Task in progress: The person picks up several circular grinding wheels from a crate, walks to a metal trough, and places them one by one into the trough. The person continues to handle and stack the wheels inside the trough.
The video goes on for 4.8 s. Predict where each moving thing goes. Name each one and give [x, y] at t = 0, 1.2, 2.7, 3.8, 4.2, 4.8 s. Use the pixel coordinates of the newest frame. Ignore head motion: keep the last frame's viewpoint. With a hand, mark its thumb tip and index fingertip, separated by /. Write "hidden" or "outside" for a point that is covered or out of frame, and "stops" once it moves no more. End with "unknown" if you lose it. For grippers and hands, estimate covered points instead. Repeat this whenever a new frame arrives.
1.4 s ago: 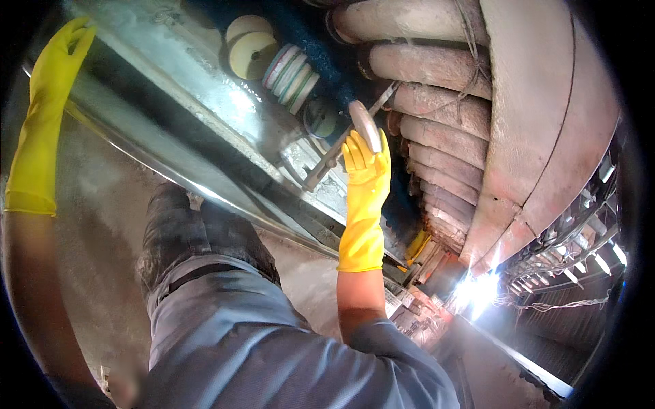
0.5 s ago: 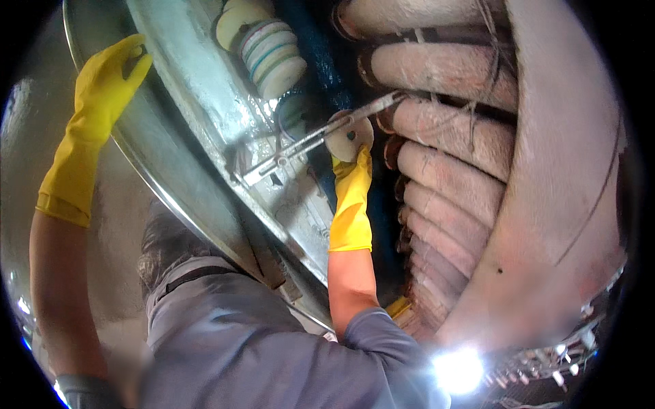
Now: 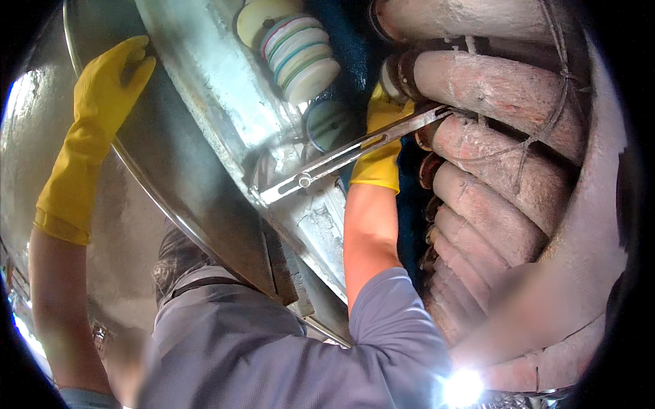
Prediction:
right hand: [418, 85]/[408, 69] [423, 93]/[416, 76] [430, 89]/[427, 73] [422, 97]/[418, 69] [416, 85]/[412, 67] [387, 84]/[398, 71]

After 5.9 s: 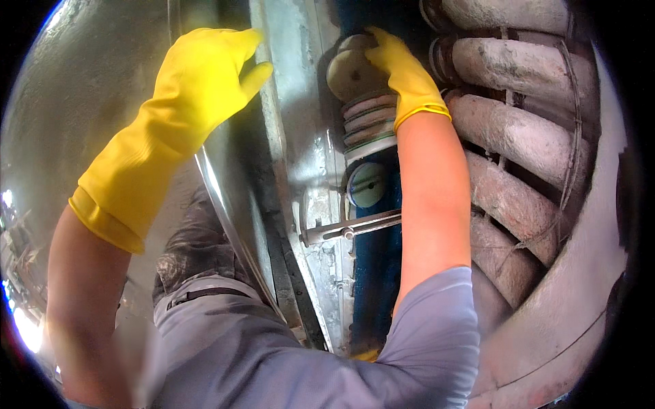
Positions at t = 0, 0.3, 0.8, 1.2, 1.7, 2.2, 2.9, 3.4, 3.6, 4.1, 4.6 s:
white grid-faced grinding wheel: [358, 46] [375, 72] [435, 132] [433, 227] [387, 221] [385, 220] [384, 220] [384, 220] [391, 224] [396, 220] [417, 198]
left hand: [257, 67]/[261, 36] [261, 65]/[264, 34] [258, 61]/[258, 31] [250, 54]/[251, 27] [241, 51]/[242, 22] [243, 52]/[246, 22] [243, 52]/[245, 23] [243, 50]/[243, 21] [239, 50]/[237, 21] [232, 40]/[232, 15] [228, 37]/[228, 10]
right hand: [364, 52]/[367, 28] [384, 77]/[385, 61] [440, 158]/[449, 149] [423, 250]/[436, 243] [378, 238]/[391, 238] [378, 232]/[386, 239] [376, 233]/[387, 238] [374, 233]/[386, 239] [378, 239]/[395, 243] [398, 235]/[397, 225] [429, 209]/[428, 192]

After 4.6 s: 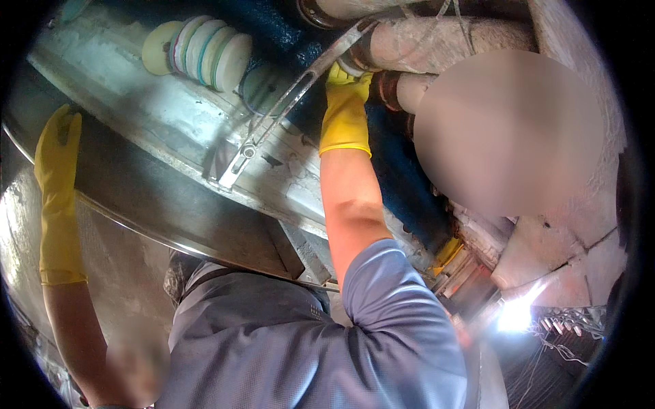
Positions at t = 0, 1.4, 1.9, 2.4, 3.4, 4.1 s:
left hand: [72, 120]/[61, 107] [75, 118]/[64, 106] [74, 124]/[63, 112] [75, 119]/[64, 108] [80, 113]/[67, 102] [80, 104]/[67, 99]
right hand: [375, 64]/[362, 50] [380, 63]/[365, 48] [383, 72]/[368, 55] [392, 47]/[376, 32] [388, 104]/[377, 94] [172, 72]/[159, 25]

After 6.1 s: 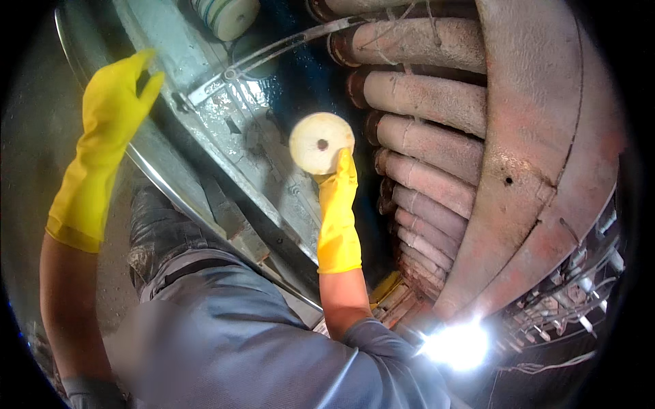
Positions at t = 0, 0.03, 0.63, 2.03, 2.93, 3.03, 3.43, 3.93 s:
grinding wheel with pale yellow back: [321, 144] [326, 143] [341, 97] [348, 91] [334, 91] [348, 97] stops
left hand: [154, 77]/[149, 53] [151, 78]/[147, 54] [149, 73]/[141, 54] [144, 72]/[136, 52] [137, 90]/[128, 70] [149, 77]/[144, 56] [151, 74]/[143, 52] [158, 72]/[146, 49]
right hand: [344, 149]/[337, 140] [349, 148]/[340, 139] [356, 101]/[354, 87] [365, 105]/[360, 87] [358, 90]/[354, 81] [372, 98]/[366, 86] [360, 128]/[341, 112] outside

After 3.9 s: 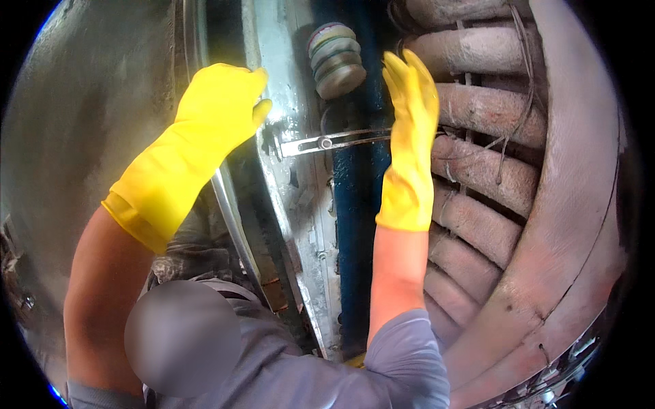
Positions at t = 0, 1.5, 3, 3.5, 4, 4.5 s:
right hand: [408, 71]/[411, 56] [363, 77]/[393, 63] [345, 85]/[375, 76] [342, 88]/[375, 74] [351, 72]/[384, 63] [309, 50]/[337, 18]

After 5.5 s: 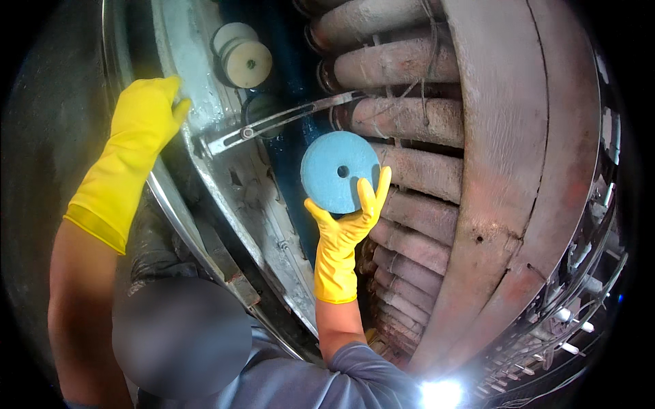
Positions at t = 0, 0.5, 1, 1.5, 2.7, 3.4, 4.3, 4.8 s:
blue-faced grinding wheel: [341, 172] [300, 225] [315, 207] [335, 191] [345, 191] [343, 196] [347, 191] [348, 193]
left hand: [182, 100]/[174, 77] [171, 97]/[166, 75] [165, 93]/[158, 75] [159, 91]/[152, 72] [160, 90]/[154, 73] [163, 91]/[154, 74] [173, 92]/[163, 74] [177, 91]/[169, 73]
right hand: [303, 201]/[360, 180] [326, 222]/[311, 218] [336, 214]/[324, 210] [351, 204]/[346, 191] [360, 198]/[361, 184] [358, 202]/[357, 187] [369, 197]/[368, 184] [367, 198]/[365, 184]

